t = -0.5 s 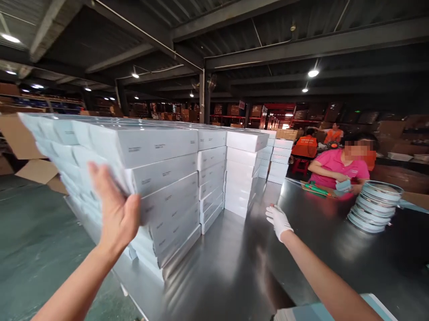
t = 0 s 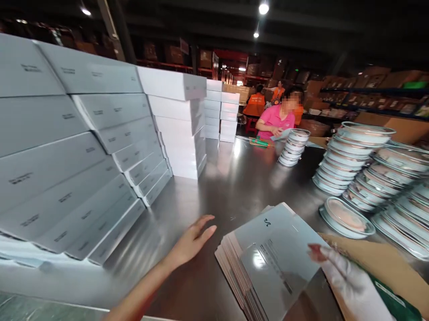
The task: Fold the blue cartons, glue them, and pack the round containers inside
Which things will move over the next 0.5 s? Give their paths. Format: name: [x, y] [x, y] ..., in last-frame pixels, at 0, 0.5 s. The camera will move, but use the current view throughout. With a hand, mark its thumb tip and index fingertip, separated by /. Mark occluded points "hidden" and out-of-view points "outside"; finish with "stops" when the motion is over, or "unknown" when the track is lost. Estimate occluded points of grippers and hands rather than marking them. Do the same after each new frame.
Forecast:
stack of flat blue cartons: [271, 263] [265, 251]
left hand: [216, 223]/[216, 218] [246, 242]/[242, 230]
right hand: [315, 260]/[310, 245] [260, 279]/[265, 256]

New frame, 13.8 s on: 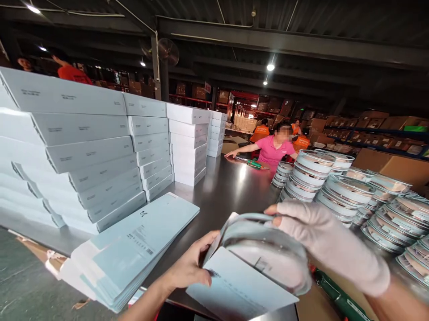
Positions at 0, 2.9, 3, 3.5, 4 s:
folded blue carton: [241, 284] [237, 269] [238, 268] [238, 274] [229, 268]
green glue gun: [340, 300] hidden [331, 310] [330, 301] [330, 301]
left hand: [206, 289]/[229, 238] [217, 286]/[229, 258] [218, 286]/[229, 258] [219, 283]/[223, 263] [207, 253]/[210, 241]

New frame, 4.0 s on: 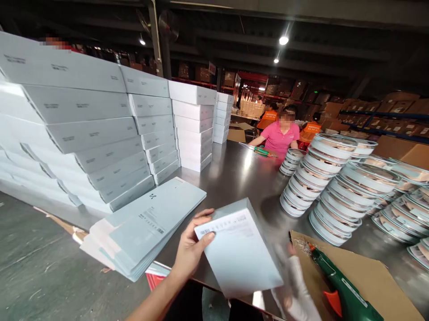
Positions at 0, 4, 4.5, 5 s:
folded blue carton: [238, 250] [247, 189] stops
folded blue carton: hidden [236, 298] [235, 304] [234, 320]
green glue gun: [345, 290] hidden outside [333, 277]
left hand: [216, 235]/[218, 224] outside/[237, 288] outside/[223, 282] outside/[220, 296]

